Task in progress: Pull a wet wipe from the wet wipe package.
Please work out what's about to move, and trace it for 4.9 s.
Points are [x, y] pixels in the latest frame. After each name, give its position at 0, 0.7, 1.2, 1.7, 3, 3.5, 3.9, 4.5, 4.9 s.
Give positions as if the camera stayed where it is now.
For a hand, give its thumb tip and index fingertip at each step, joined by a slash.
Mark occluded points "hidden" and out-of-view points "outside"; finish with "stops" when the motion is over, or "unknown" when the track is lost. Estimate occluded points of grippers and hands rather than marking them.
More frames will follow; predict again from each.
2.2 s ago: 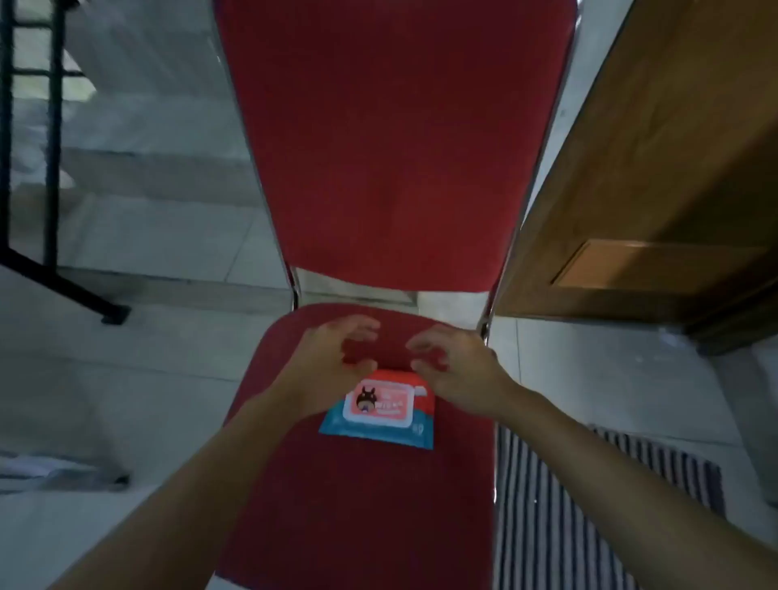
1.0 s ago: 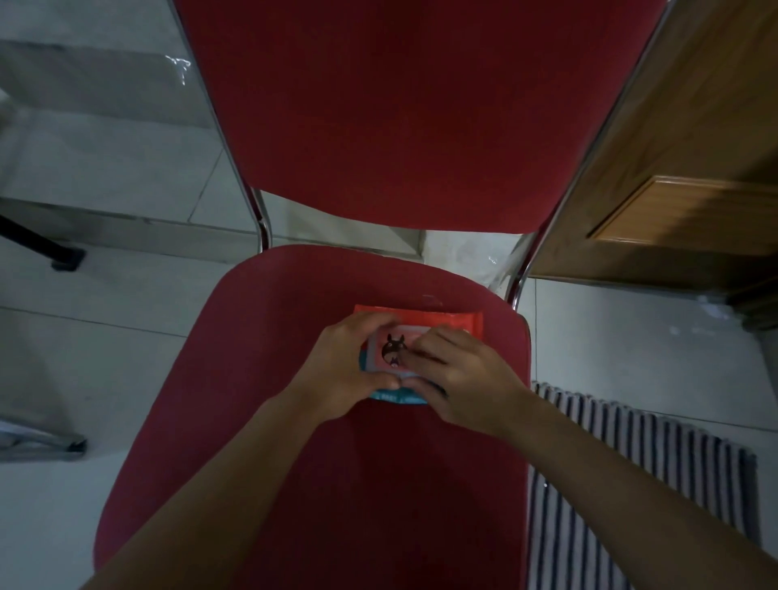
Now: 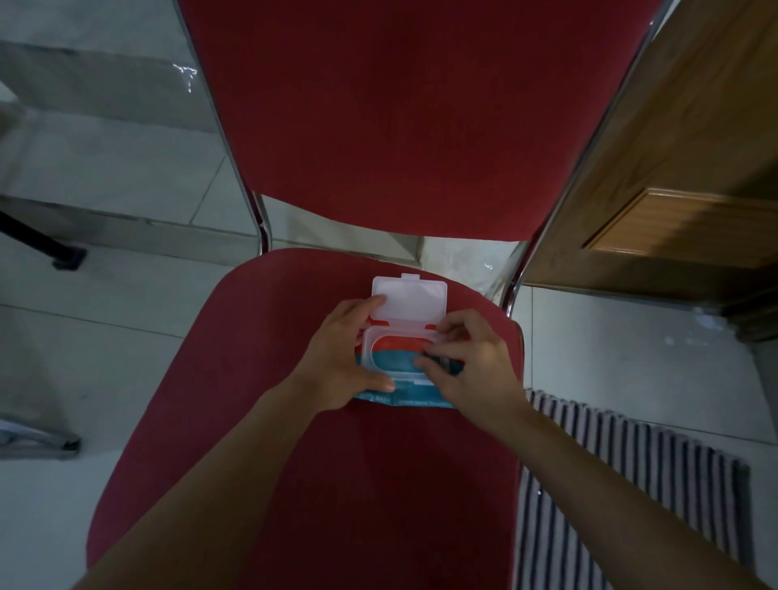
white wet wipe: hidden hidden hidden [398, 345] [404, 325] [442, 310] [465, 333] [456, 376] [473, 380]
left hand: [394, 388]/[386, 293] [420, 351]/[402, 342] [376, 330]/[377, 318] [375, 329]/[376, 321] [375, 330]/[374, 320] [380, 333]/[379, 323] [399, 335]/[399, 338] [422, 388]/[378, 314] [387, 359]/[368, 311]
right hand: [418, 362]/[422, 348] [405, 338]/[402, 353] [396, 350]/[389, 345] [405, 331]/[397, 331] [397, 342]/[415, 350] [443, 307]/[426, 292] [433, 334]/[455, 324] [461, 377]/[418, 359] [443, 412]/[406, 384]

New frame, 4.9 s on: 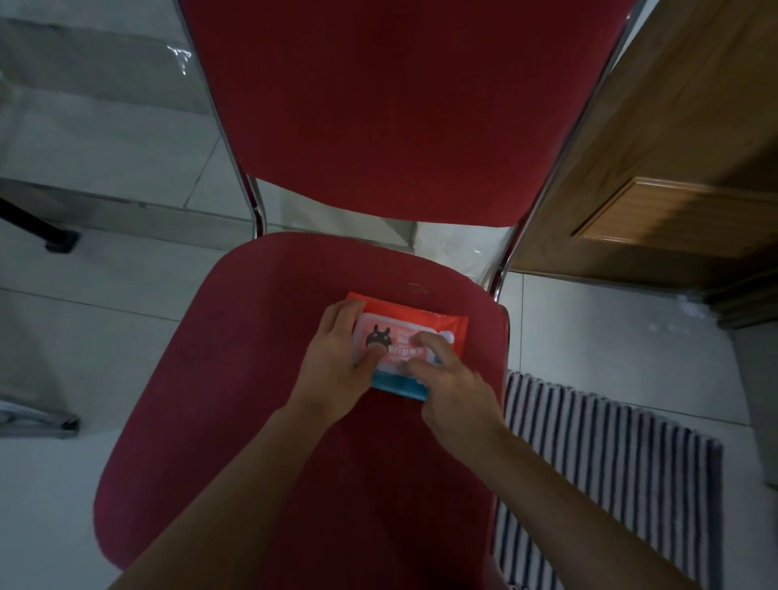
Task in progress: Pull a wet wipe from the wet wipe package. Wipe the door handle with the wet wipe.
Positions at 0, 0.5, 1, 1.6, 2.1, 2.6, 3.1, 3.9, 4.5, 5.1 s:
red and blue wet wipe package: [402, 347] [410, 363] [410, 363] hidden hidden hidden hidden hidden hidden hidden
white wet wipe: [458, 358] [482, 362] hidden hidden hidden hidden hidden hidden hidden hidden
left hand: [378, 340]/[361, 294] [407, 346]/[401, 315] unknown
right hand: [431, 389]/[396, 363] [475, 330]/[455, 326] unknown

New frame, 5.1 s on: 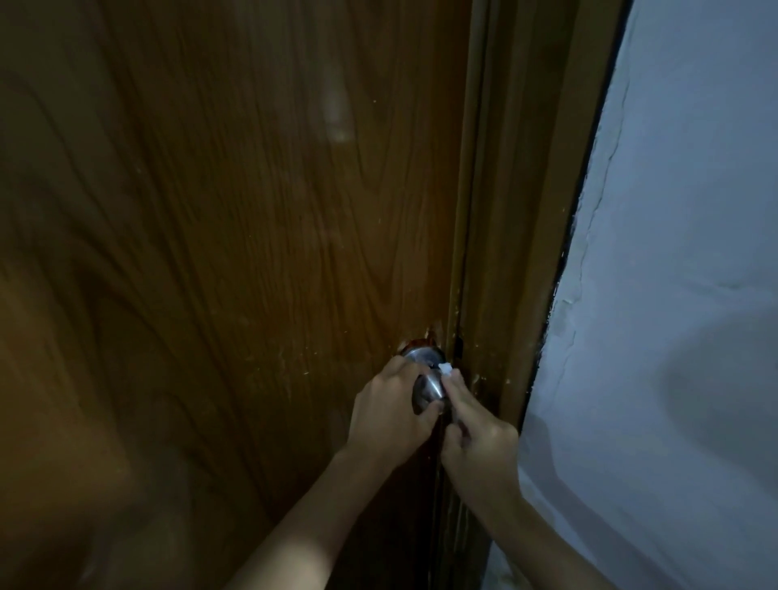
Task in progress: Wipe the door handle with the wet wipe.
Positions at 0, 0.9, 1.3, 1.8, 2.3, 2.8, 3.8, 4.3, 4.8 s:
white wet wipe: [446, 371] [443, 383] [444, 383] [452, 384] [456, 390] [451, 424] [445, 443] [436, 453] [450, 376]
left hand: [444, 395]/[436, 358] [442, 396]/[434, 358] [443, 399]/[433, 358] [441, 396]/[433, 358] [440, 396]/[433, 357] [445, 398]/[432, 356] [444, 426]/[431, 403] [423, 449]/[419, 415] [438, 421]/[459, 382]
right hand: [455, 413]/[450, 365] [444, 406]/[450, 369] [448, 404]/[446, 365] [448, 394]/[451, 353] [448, 396]/[453, 359] [439, 408]/[451, 376] [438, 436]/[455, 397] [453, 442]/[444, 405] [451, 406]/[440, 360]

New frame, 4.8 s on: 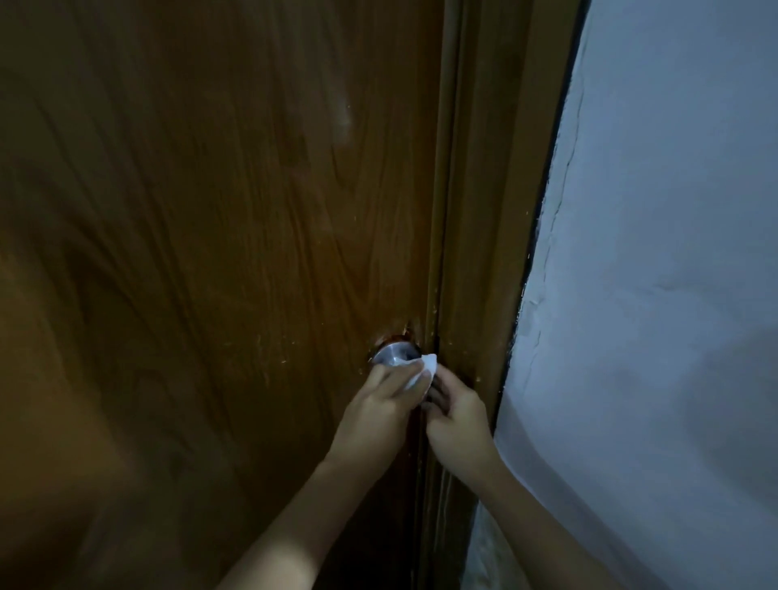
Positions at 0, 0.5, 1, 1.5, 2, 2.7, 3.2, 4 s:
white wet wipe: [422, 371] [406, 374] [399, 379] [399, 370] [401, 399] [413, 397] [422, 392] [390, 350]
left hand: [408, 414]/[430, 377] [408, 392]/[402, 365] [415, 405]/[402, 381] [416, 406]/[406, 380] [407, 400]/[386, 378] [419, 397]/[436, 386] [407, 392]/[384, 375] [417, 387]/[381, 325]
right hand: [421, 400]/[413, 355] [411, 401]/[417, 359] [410, 401]/[419, 360] [413, 396]/[418, 358] [429, 375]/[417, 363] [419, 391]/[419, 367] [421, 391]/[412, 373] [403, 349]/[396, 344]

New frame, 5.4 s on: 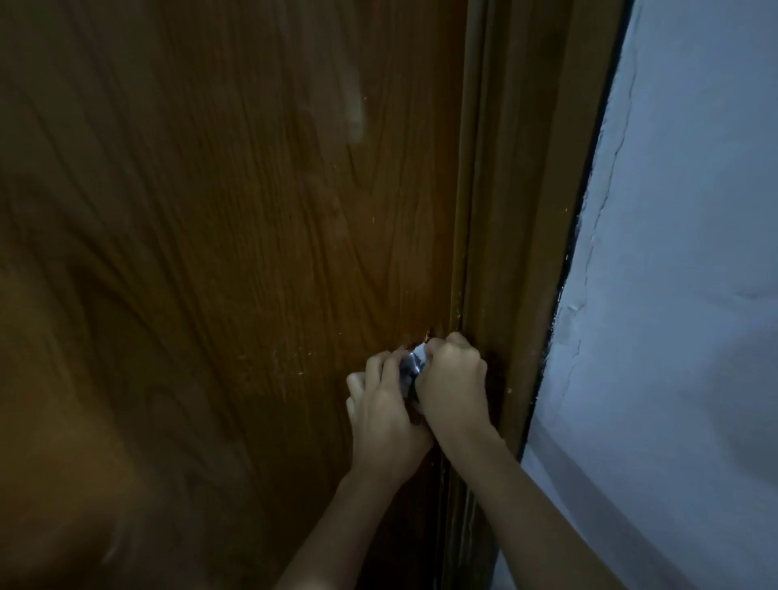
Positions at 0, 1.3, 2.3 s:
white wet wipe: [419, 355] [442, 366] [447, 370]
right hand: [423, 354]/[424, 346] [414, 376]/[428, 345] [441, 377]/[428, 362]

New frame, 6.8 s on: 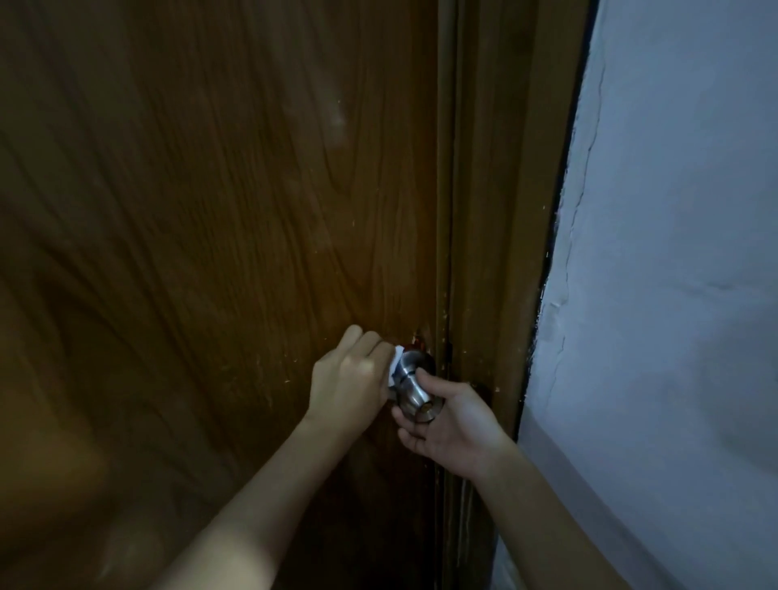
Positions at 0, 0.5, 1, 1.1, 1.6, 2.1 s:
white wet wipe: [395, 364] [389, 388] [427, 450] [454, 417] [433, 382] [434, 388]
left hand: [391, 355]/[385, 362] [383, 400]/[381, 401] [411, 445]/[405, 431] [418, 435]/[397, 398] [421, 418]/[405, 379] [421, 418]/[406, 378]
right hand: [413, 377]/[393, 378] [414, 376]/[397, 380] [435, 444]/[429, 434] [460, 404]/[456, 398] [439, 373]/[433, 365] [434, 388]/[432, 380]

